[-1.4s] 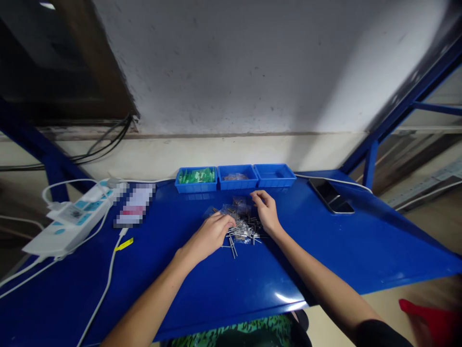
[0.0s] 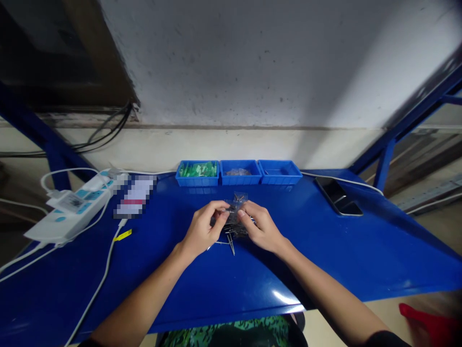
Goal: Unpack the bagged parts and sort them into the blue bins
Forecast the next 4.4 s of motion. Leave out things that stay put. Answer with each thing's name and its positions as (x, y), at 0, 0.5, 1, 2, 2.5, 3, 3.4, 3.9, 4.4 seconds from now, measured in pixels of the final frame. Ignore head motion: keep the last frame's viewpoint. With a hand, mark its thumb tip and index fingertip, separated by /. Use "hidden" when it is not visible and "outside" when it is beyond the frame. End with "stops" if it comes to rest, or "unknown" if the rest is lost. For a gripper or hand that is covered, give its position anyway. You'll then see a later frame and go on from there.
small bagged metal pin: (232, 212) (230, 220) (275, 177) hidden hidden hidden hidden hidden hidden
left hand: (225, 213)/(229, 207) (225, 212)/(219, 227) (233, 240)/(239, 239) (226, 241)/(233, 241) (224, 239)/(225, 244) (228, 237)/(229, 241) (230, 233)/(230, 238) (227, 212)/(230, 211) (224, 209)/(226, 216)
right hand: (239, 211)/(241, 225) (236, 216)/(238, 233) (280, 185)/(277, 192) (247, 206)/(249, 213) (242, 209)/(245, 211) (239, 211)/(240, 212) (240, 210)/(239, 212) (236, 217)/(233, 218) (236, 217)/(232, 213)

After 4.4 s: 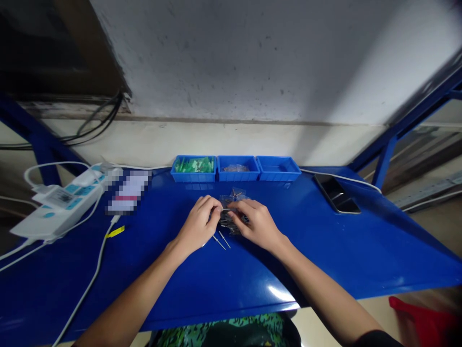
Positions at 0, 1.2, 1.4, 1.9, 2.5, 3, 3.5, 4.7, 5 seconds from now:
small bagged metal pin: (226, 210) (228, 213) (228, 213) (230, 208) (226, 215) (231, 210) (227, 207) (227, 210) (280, 166)
left hand: (220, 207)/(222, 213) (223, 210)/(222, 222) (221, 210)/(219, 221) (223, 209)/(224, 212) (221, 211)/(218, 222) (223, 210)/(224, 213) (222, 209)/(224, 209) (220, 208)/(214, 220) (218, 234)/(219, 236)
right hand: (232, 214)/(228, 211) (233, 214)/(230, 216) (233, 215)/(230, 216) (236, 207)/(236, 214) (232, 215)/(232, 221) (236, 211)/(238, 221) (235, 209)/(235, 215) (236, 213)/(240, 219) (278, 176)/(287, 172)

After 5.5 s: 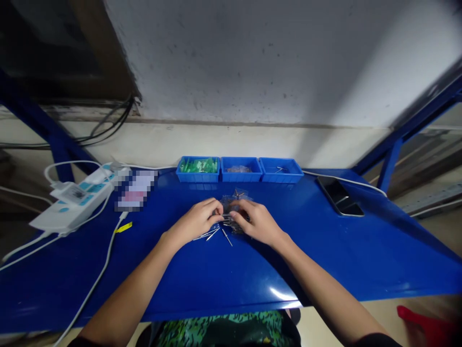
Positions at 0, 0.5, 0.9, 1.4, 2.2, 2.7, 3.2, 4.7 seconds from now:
small bagged metal pin: (226, 215) (226, 214) (229, 208) (229, 203) (232, 210) (231, 216) (232, 214) (228, 208)
left hand: (222, 216)/(221, 217) (226, 215)/(224, 214) (226, 209)/(226, 204) (224, 210)/(223, 212) (223, 209)/(226, 212) (223, 212)/(230, 213) (222, 213)/(230, 213) (219, 208)/(222, 207)
right hand: (233, 212)/(230, 207) (233, 217)/(230, 216) (236, 210)/(234, 211) (241, 202)/(241, 210) (237, 210)/(236, 215) (235, 221)/(236, 226) (236, 217)/(235, 223) (237, 218)/(234, 215)

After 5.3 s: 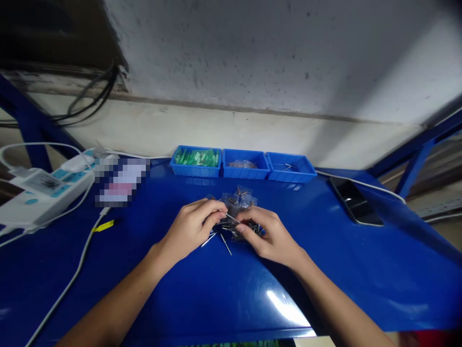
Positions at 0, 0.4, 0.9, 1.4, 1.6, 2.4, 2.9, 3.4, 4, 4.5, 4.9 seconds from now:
small bagged metal pin: (232, 218) (231, 220) (230, 217) (252, 195) hidden hidden hidden hidden hidden hidden hidden
small bagged metal pin: hidden hidden hidden hidden hidden (227, 215) (229, 213) (230, 213) (231, 210) (284, 167) hidden
left hand: (221, 213)/(226, 213) (220, 214)/(228, 215) (220, 213)/(226, 215) (224, 222)/(227, 226) (223, 229)/(224, 231) (219, 211)/(219, 215) (220, 214)/(221, 214) (222, 214)/(224, 213) (222, 214)/(224, 213) (223, 239)/(224, 234) (219, 223)/(218, 229)
right hand: (239, 229)/(236, 228) (237, 230)/(234, 231) (238, 223)/(235, 226) (269, 198)/(266, 200) (299, 170)/(306, 163) (235, 220)/(233, 217) (237, 218)/(235, 220) (238, 218)/(235, 216) (240, 216)/(237, 217) (286, 180)/(283, 175) (253, 198)/(250, 190)

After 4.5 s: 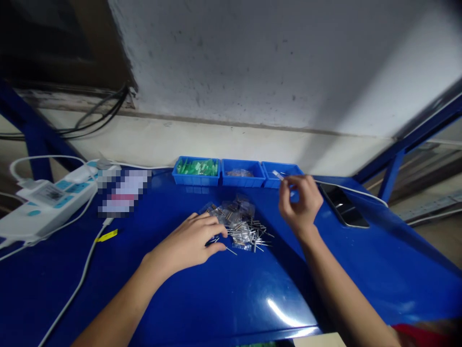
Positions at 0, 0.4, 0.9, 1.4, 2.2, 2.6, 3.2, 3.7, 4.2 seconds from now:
small bagged metal pin: hidden hidden hidden hidden hidden (224, 219) (231, 218) (232, 216) (291, 172)
left hand: (225, 244)/(226, 239) (221, 228)/(220, 234) (224, 218)/(226, 217) (224, 218)/(225, 217) (219, 229)/(220, 232) (215, 218)/(214, 222) (223, 218)/(224, 223) (224, 217)/(226, 220) (219, 229)/(222, 232)
right hand: (281, 187)/(278, 183) (252, 204)/(249, 197) (238, 218)/(236, 220) (240, 218)/(238, 219) (265, 195)/(269, 185) (237, 222)/(235, 211) (235, 224)/(232, 218) (238, 222)/(235, 217) (291, 181)/(297, 172)

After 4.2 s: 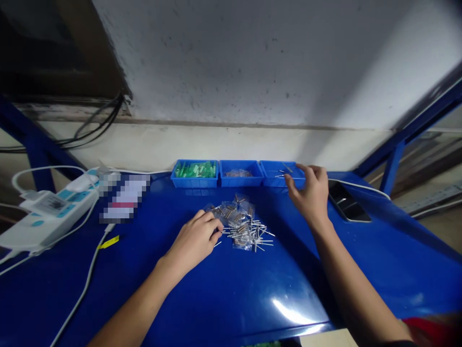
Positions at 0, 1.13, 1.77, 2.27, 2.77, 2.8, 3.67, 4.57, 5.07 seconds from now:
small bagged metal pin: hidden hidden hidden hidden hidden hidden hidden (235, 224) (289, 189)
left hand: (220, 231)/(223, 233) (227, 220)/(228, 222) (220, 215)/(221, 224) (227, 222)/(227, 232) (227, 222)/(226, 232) (228, 222)/(226, 232) (224, 217)/(222, 229) (226, 220)/(227, 229) (224, 240)/(220, 240)
right hand: (289, 178)/(294, 169) (237, 223)/(233, 224) (263, 192)/(265, 183) unknown

